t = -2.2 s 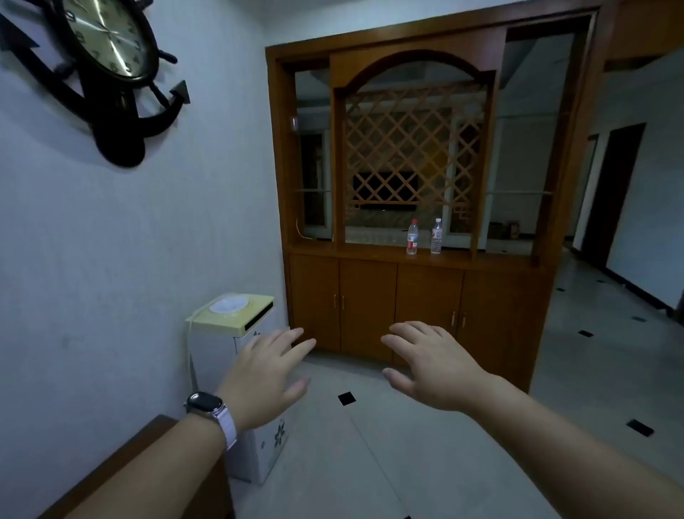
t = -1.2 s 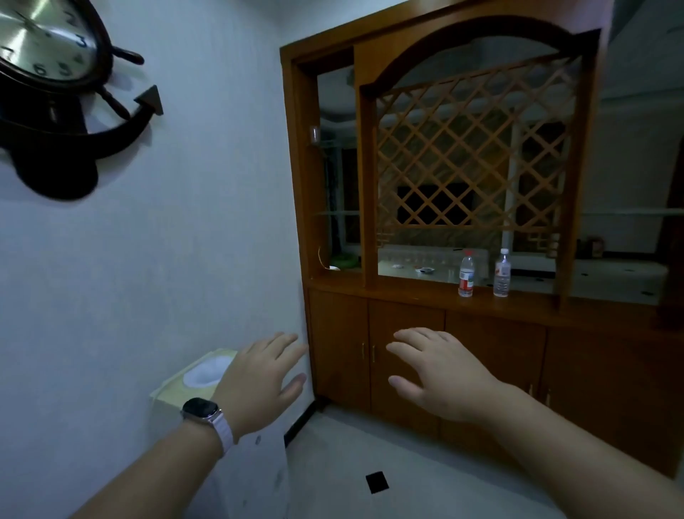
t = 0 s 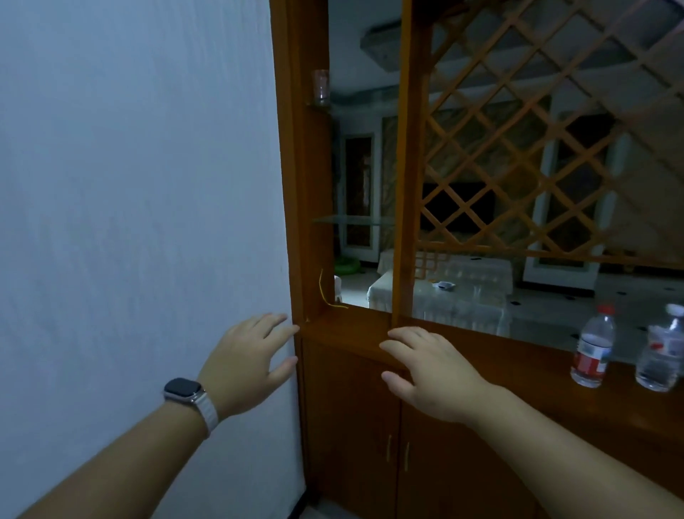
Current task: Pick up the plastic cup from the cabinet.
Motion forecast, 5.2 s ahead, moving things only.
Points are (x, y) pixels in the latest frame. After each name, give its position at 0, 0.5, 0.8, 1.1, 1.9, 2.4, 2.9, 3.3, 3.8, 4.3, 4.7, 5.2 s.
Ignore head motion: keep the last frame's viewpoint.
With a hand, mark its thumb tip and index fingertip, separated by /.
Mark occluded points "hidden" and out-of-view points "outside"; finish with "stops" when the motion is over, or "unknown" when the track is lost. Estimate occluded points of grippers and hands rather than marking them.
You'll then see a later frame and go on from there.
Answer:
clear plastic cup: (321, 88) (321, 88) (321, 88) (321, 88) (321, 88) (321, 88) (321, 88) (322, 83) (318, 67) (313, 90) (316, 109) (327, 157)
left hand: (293, 359)/(293, 332) (335, 276)/(330, 260) (332, 247)/(326, 234) (319, 225)/(317, 214) (303, 109)/(300, 98) (311, 73)/(309, 71) (316, 73)/(313, 74) (318, 73)/(321, 75) (319, 67)/(316, 64) (313, 93)/(312, 88) (312, 115)/(315, 107) (321, 161)/(322, 148)
right hand: (382, 370)/(376, 337) (391, 279)/(385, 262) (374, 257)/(370, 243) (355, 234)/(352, 221) (329, 119)/(332, 106) (327, 67)/(334, 71) (321, 81)/(333, 86) (321, 81)/(327, 86) (324, 70)/(325, 65) (323, 97)/(318, 92) (321, 119)/(317, 116) (330, 164)/(325, 162)

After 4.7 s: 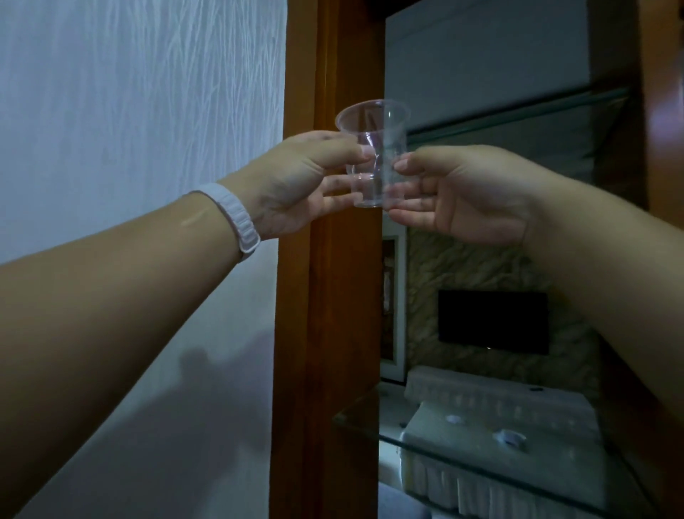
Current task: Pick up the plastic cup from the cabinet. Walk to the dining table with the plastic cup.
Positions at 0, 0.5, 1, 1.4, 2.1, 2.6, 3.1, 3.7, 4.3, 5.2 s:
clear plastic cup: (375, 153) (402, 276) (563, 463) outside hidden hidden hidden hidden hidden hidden
left hand: (369, 158)/(375, 145) (389, 290)/(390, 253) outside/(547, 418) unknown
right hand: (396, 172)/(379, 167) (425, 306)/(406, 297) outside/(587, 491) unknown

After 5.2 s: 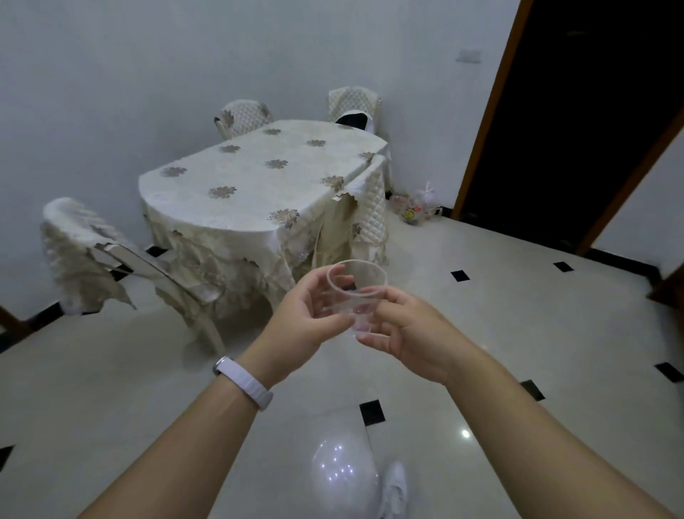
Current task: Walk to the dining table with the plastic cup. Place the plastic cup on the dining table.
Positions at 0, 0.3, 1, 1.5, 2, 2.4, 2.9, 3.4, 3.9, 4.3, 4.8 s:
clear plastic cup: (356, 296) (386, 214) (431, 150) (423, 117) (433, 110) (442, 97) (418, 91) (384, 79) (355, 88) (346, 96) (347, 124)
left hand: (352, 317)/(348, 270) (389, 224)/(380, 194) (431, 156)/(426, 138) (421, 121)/(420, 108) (433, 113)/(432, 102) (443, 101)/(439, 92) (423, 93)/(417, 85) (388, 77)/(381, 74) (360, 86)/(350, 83) (352, 96)/(342, 94) (352, 126)/(342, 122)
right hand: (367, 316)/(355, 298) (396, 232)/(383, 218) (438, 158)/(432, 154) (426, 124)/(423, 122) (436, 114)/(434, 114) (447, 101)/(443, 100) (422, 96)/(418, 96) (387, 85)/(383, 86) (359, 93)/(353, 92) (352, 99)/(345, 99) (352, 124)/(343, 125)

